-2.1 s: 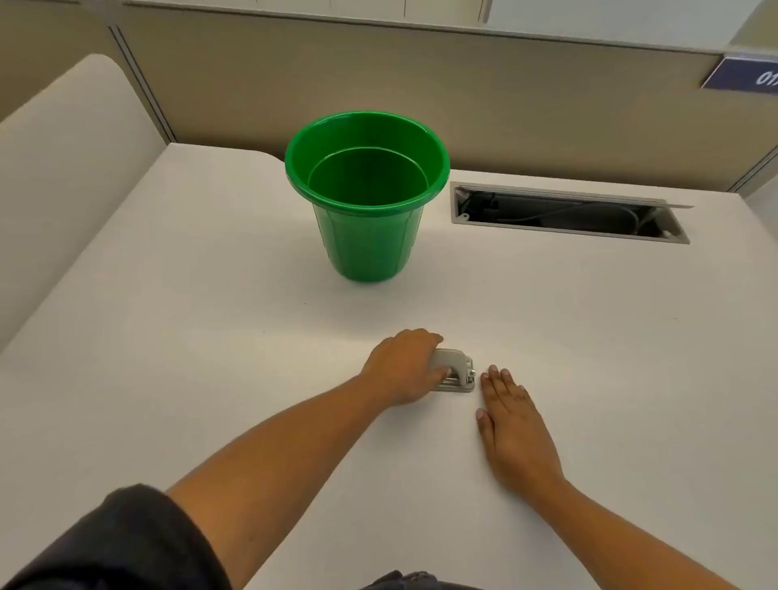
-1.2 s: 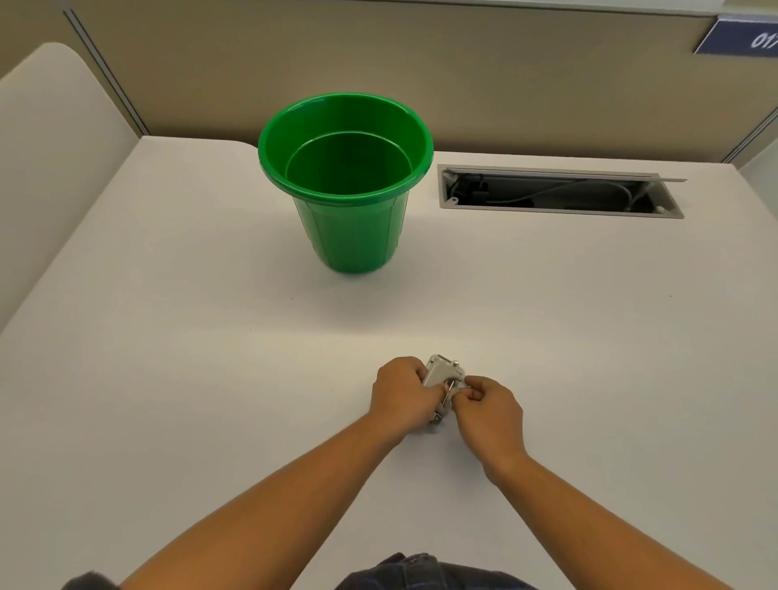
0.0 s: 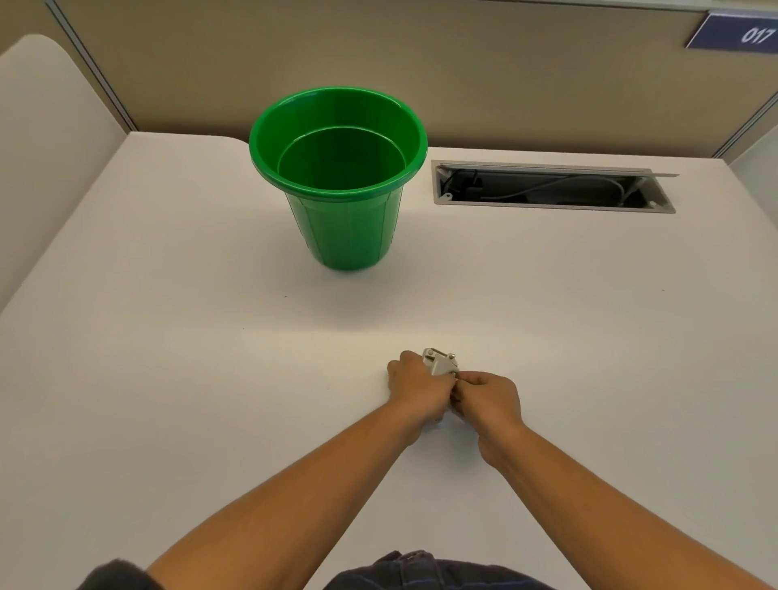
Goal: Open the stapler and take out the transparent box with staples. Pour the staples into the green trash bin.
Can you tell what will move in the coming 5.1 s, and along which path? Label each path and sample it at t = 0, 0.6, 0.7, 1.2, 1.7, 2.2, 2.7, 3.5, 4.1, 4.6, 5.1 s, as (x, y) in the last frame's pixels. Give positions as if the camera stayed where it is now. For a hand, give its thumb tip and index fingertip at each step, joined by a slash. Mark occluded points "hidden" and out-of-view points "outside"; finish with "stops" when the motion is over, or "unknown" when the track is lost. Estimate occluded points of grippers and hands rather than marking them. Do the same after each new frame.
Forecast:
grey metal stapler (hole punch): (440, 367) (444, 381) (444, 385) (418, 370) (421, 378) (418, 379) (399, 362) (353, 358) (332, 351) (328, 303) (331, 311)
transparent plastic box: hidden hidden hidden hidden hidden hidden (430, 376) (431, 361) (427, 342) (414, 143) (332, 133)
small white bits (staples): hidden hidden hidden hidden hidden hidden (434, 386) (425, 372) (420, 352) (409, 155) (346, 189)
left hand: (450, 376)/(429, 367) (450, 365)/(448, 363) (448, 363)/(444, 358) (423, 345)/(406, 327) (417, 321)/(414, 333) (409, 326)/(403, 359) (363, 315)/(397, 327) (336, 335)/(361, 339) (318, 328)/(345, 339) (329, 290)/(335, 297) (322, 296)/(335, 299)
right hand: (456, 391)/(446, 392) (468, 357)/(436, 360) (459, 352)/(419, 355) (435, 334)/(391, 336) (437, 338)/(393, 339) (424, 340)/(389, 337) (428, 335)/(386, 338) (441, 322)/(399, 317) (436, 303)/(397, 301) (427, 101)/(385, 105) (318, 131)/(327, 123)

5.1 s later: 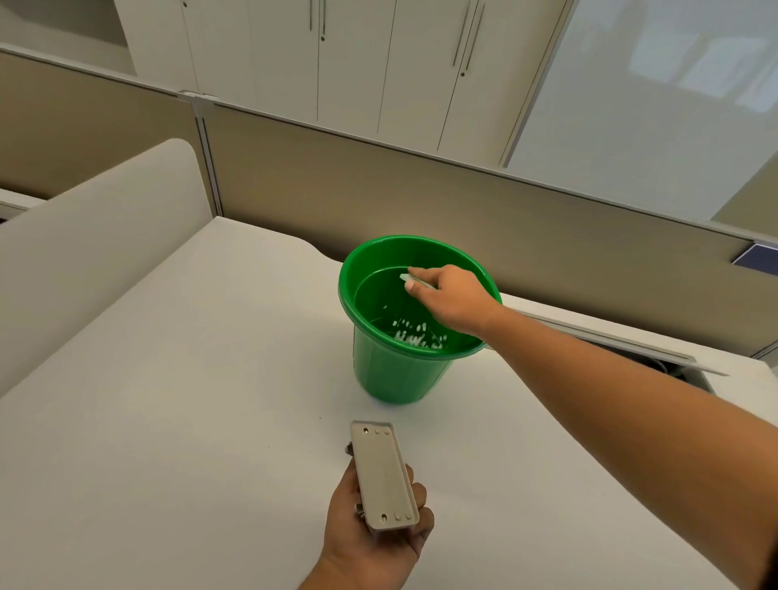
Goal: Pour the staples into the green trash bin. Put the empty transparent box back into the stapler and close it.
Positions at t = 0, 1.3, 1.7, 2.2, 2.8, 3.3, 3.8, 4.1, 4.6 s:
grey metal stapler (hole punch): (383, 474) (393, 481) (414, 504) (475, 554) outside (504, 589) outside outside outside
transparent plastic box: (416, 282) (489, 255) (559, 384) (517, 573) hidden hidden hidden hidden hidden
left hand: (373, 449)/(393, 466) (375, 442)/(405, 463) (393, 454)/(424, 470) (441, 485)/(488, 518) (491, 520)/(508, 559) (480, 556)/(478, 552) (479, 580)/outside outside (474, 547)/(482, 571)
right hand: (406, 281)/(410, 270) (491, 232)/(492, 235) (605, 358)/(541, 341) (541, 538)/(495, 517) (526, 556)/(487, 545) (524, 563)/(487, 543) outside/(499, 579) outside outside

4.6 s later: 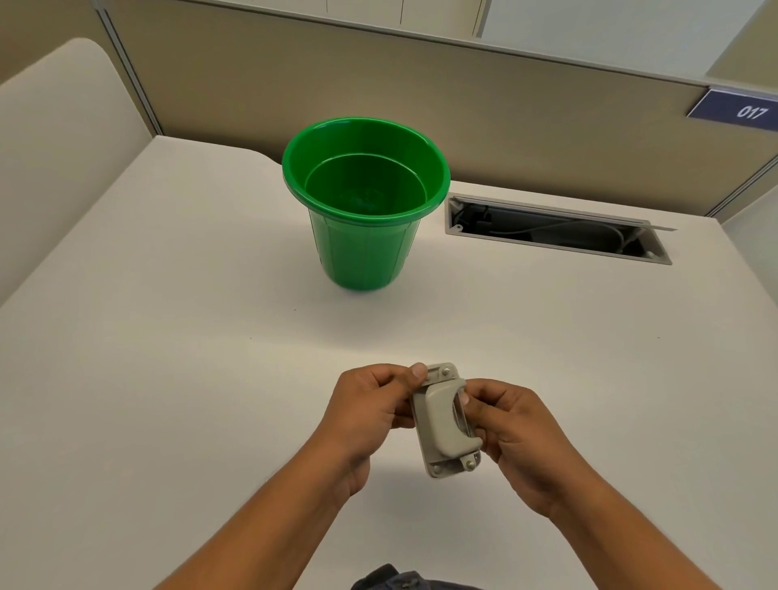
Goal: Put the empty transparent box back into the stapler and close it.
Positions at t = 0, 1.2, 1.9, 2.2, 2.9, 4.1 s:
grey metal stapler (hole punch): (445, 420) (425, 406) (427, 412) (422, 404) (419, 396) (417, 396)
left hand: (424, 365)/(433, 383) (420, 375)/(420, 379) (429, 403)/(397, 400) (423, 393)/(385, 386) (422, 384)/(387, 380) (366, 399)/(363, 364)
right hand: (458, 393)/(436, 397) (419, 448)/(416, 432) (451, 395)/(435, 404) (442, 390)/(432, 395) (441, 388)/(436, 392) (460, 409)/(466, 373)

